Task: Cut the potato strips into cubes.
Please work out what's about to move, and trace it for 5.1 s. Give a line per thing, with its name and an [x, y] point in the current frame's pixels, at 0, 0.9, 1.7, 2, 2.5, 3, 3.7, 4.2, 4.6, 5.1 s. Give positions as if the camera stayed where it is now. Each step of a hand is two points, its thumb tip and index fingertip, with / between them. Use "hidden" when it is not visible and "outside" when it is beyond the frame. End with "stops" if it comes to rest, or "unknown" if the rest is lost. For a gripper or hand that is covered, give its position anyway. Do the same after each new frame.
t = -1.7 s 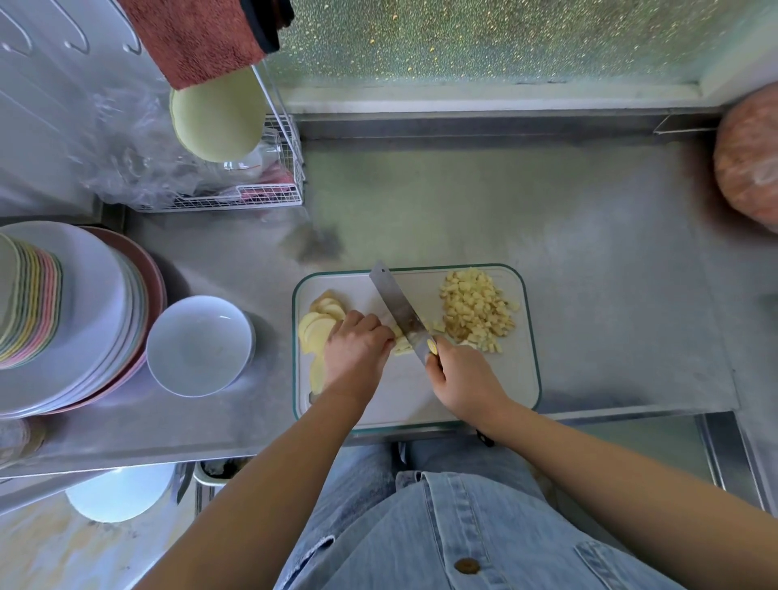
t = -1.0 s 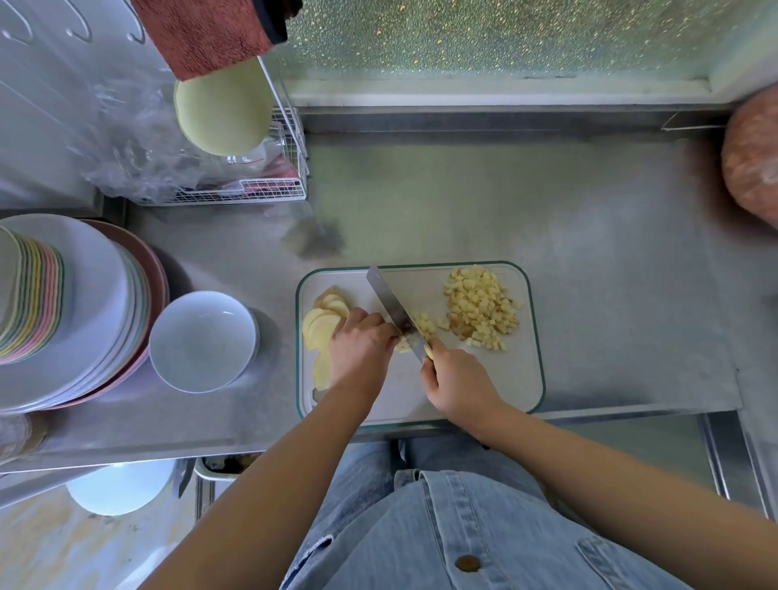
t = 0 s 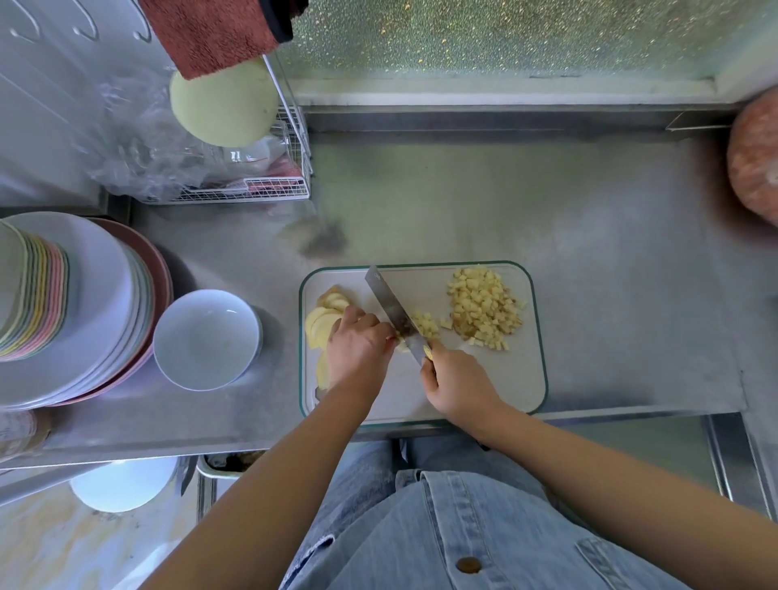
cleaver with black handle: [401, 320] [401, 321] [412, 347] [465, 323] [455, 326] [462, 325] [416, 330] [410, 347] [416, 343] [417, 337]
short bunch of potato strips: [400, 341] [400, 342] [425, 326] hidden hidden hidden hidden hidden hidden hidden
bunch of long potato strips: hidden hidden hidden hidden hidden hidden [426, 332] [406, 327] [413, 323] [417, 319]
left hand: [390, 350]/[386, 348] [390, 354]/[384, 351] [367, 360]/[358, 341] [368, 341]/[362, 322] [366, 346]/[360, 322] [358, 345]/[358, 320] [402, 315]/[403, 325] [377, 315]/[394, 330] [374, 318]/[391, 326] [380, 310]/[396, 319]
right hand: [426, 358]/[431, 362] [423, 357]/[427, 359] [434, 377]/[448, 392] [476, 348]/[492, 366] [467, 354]/[481, 372] [475, 353]/[486, 370] [446, 383]/[447, 369] [434, 355]/[417, 315] [453, 343]/[438, 311] [455, 324]/[440, 299]

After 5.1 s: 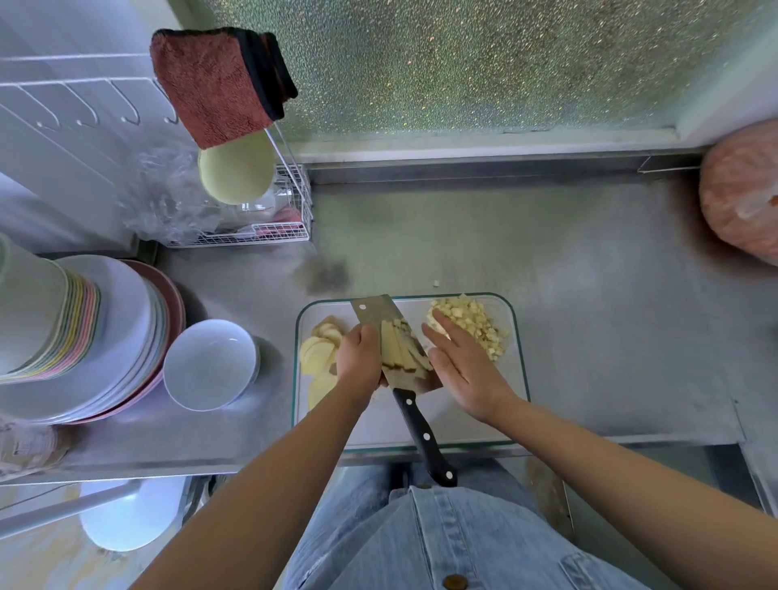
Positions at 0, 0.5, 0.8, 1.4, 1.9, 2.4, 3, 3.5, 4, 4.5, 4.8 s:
cleaver with black handle: [400, 362] [404, 361] [410, 361] [412, 354] [409, 355] [401, 348] [360, 365] [334, 357] [414, 315] [432, 324] [427, 326]
bunch of long potato strips: [400, 346] [405, 347] [412, 346] [409, 339] [408, 342] [399, 338] [364, 351] [375, 359] [392, 365] [391, 360] [397, 345]
left hand: [366, 337]/[380, 345] [377, 330]/[394, 340] [385, 330]/[401, 340] [375, 331]/[390, 339] [373, 333]/[388, 339] [370, 332]/[383, 338] [328, 348]/[346, 361] [293, 339]/[305, 355] [385, 336]/[388, 326] [380, 364]/[394, 339] [397, 351]/[392, 325]
right hand: [431, 349]/[421, 327] [421, 333]/[413, 309] [432, 334]/[416, 312] [461, 352]/[434, 338] [465, 349]/[458, 353] [430, 354]/[426, 344] [369, 385]/[358, 352] [387, 357]/[378, 343] [435, 352]/[427, 340] [460, 367]/[462, 370] [452, 369]/[454, 374]

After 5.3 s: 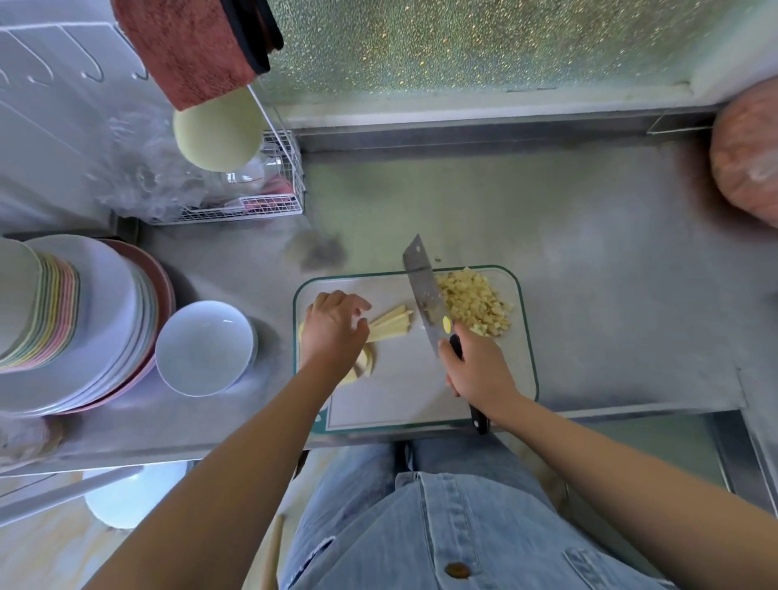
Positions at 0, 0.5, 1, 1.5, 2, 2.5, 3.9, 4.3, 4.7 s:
cleaver with black handle: [432, 304] [450, 299] [442, 315] [435, 310] [429, 319] [428, 313] [418, 319] [419, 313] [414, 320]
bunch of long potato strips: [389, 324] [396, 322] [400, 322] [413, 330] [414, 334] [414, 332] [408, 335] stops
left hand: [359, 321]/[365, 311] [390, 332]/[389, 298] [399, 327]/[391, 303] [404, 346]/[402, 332] [385, 359]/[392, 355] [386, 357]/[393, 353] [381, 360]/[390, 357] [391, 350]/[390, 344] [391, 352]/[391, 350]
right hand: [442, 340]/[452, 355] [459, 338]/[469, 355] [455, 355]/[462, 363] [461, 348]/[468, 358] [451, 356]/[448, 344] [454, 351]/[459, 351] [439, 359]/[439, 353] [441, 353]/[443, 356] [437, 359]/[437, 359]

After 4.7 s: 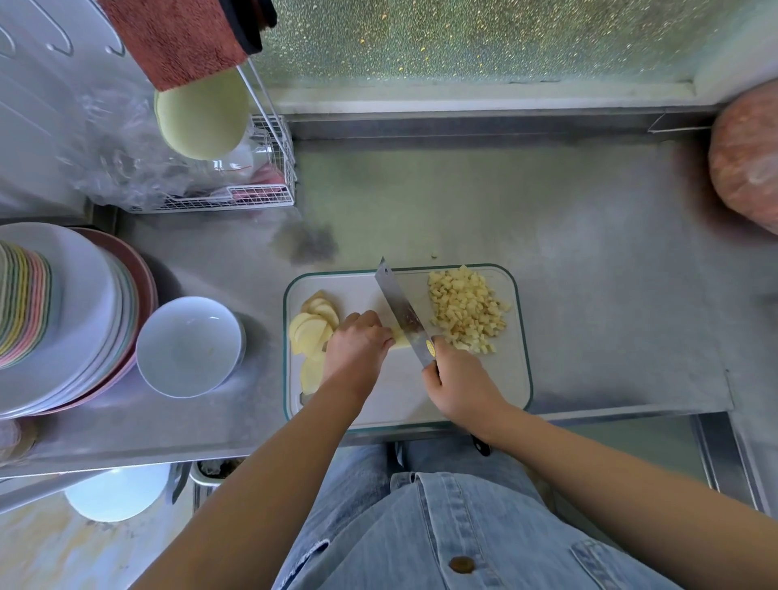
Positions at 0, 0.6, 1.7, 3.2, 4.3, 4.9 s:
cleaver with black handle: [410, 320] [407, 319] [397, 326] [390, 324] [387, 317] [426, 316]
bunch of long potato strips: [397, 337] [392, 338] [382, 341] [373, 349] hidden hidden
left hand: [384, 351]/[384, 350] [388, 359]/[380, 345] [381, 362]/[372, 348] [365, 360]/[360, 354] [357, 364]/[352, 353] [352, 344]/[355, 330]
right hand: [432, 360]/[432, 360] [431, 357]/[430, 359] [421, 364]/[419, 363] [414, 362]/[414, 357] [412, 356]/[410, 349] [445, 352]/[453, 361]

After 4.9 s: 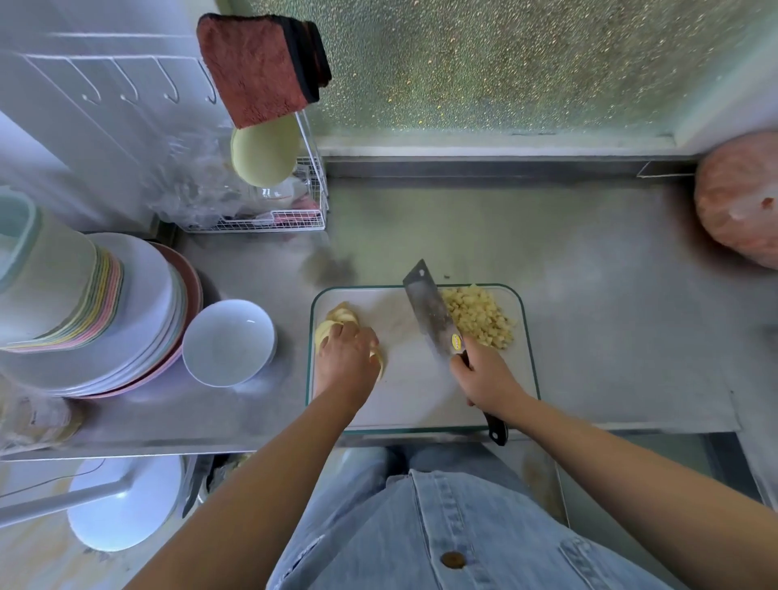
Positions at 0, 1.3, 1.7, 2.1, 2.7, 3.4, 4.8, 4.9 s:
cleaver with black handle: [439, 322] [418, 326] [409, 333] [405, 331] [396, 333] [419, 314] [418, 334] [433, 323]
left hand: [371, 348]/[374, 337] [401, 306]/[417, 325] [389, 313]/[400, 331] [383, 310]/[392, 326] [382, 309]/[390, 324] [388, 299]/[399, 323] [339, 333]/[335, 308] [334, 334]/[333, 309]
right hand: [456, 357]/[463, 364] [443, 342]/[425, 319] [445, 346]/[439, 318] [446, 339]/[436, 311] [406, 328]/[394, 298] [428, 346]/[427, 350] [436, 360]/[443, 373] [447, 353]/[453, 368]

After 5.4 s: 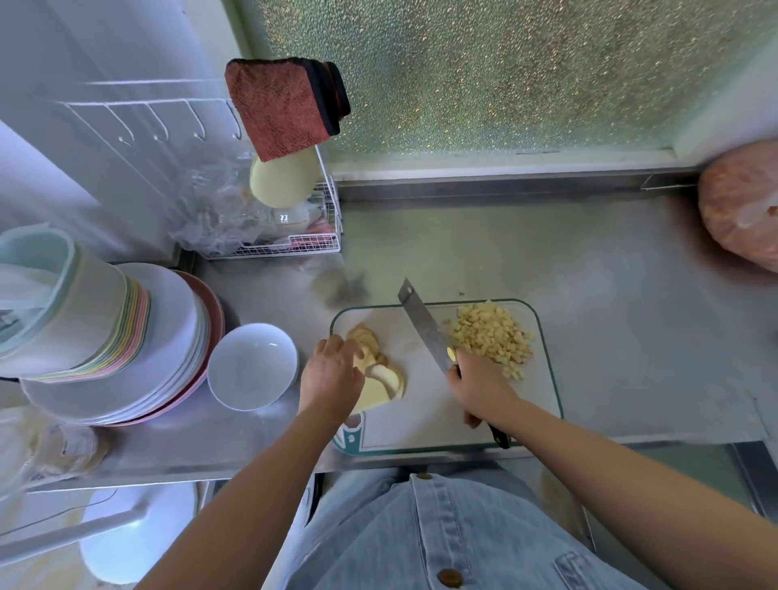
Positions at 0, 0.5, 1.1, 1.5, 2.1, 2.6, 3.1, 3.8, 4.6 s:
cleaver with black handle: [433, 337] [433, 338] [441, 340] [469, 340] [476, 347] [457, 352] [465, 353] [453, 360] [443, 351]
large flat potato slice: [372, 393] [367, 392] [399, 385] [447, 361] [446, 359] [411, 350] [436, 369] stops
left hand: [353, 365]/[356, 353] [367, 395]/[335, 380] [396, 394]/[382, 391] [427, 380]/[436, 386] [444, 373]/[426, 343] [399, 346]/[393, 338] [426, 371]/[414, 357] [425, 375]/[417, 358] [423, 375]/[412, 366]
right hand: [454, 365]/[452, 375] [455, 365]/[451, 354] [464, 362]/[463, 369] [480, 361]/[487, 376] [490, 373]/[501, 389] [477, 378]/[492, 393] [484, 382]/[495, 394] [482, 383]/[483, 386] [474, 375]/[475, 378]

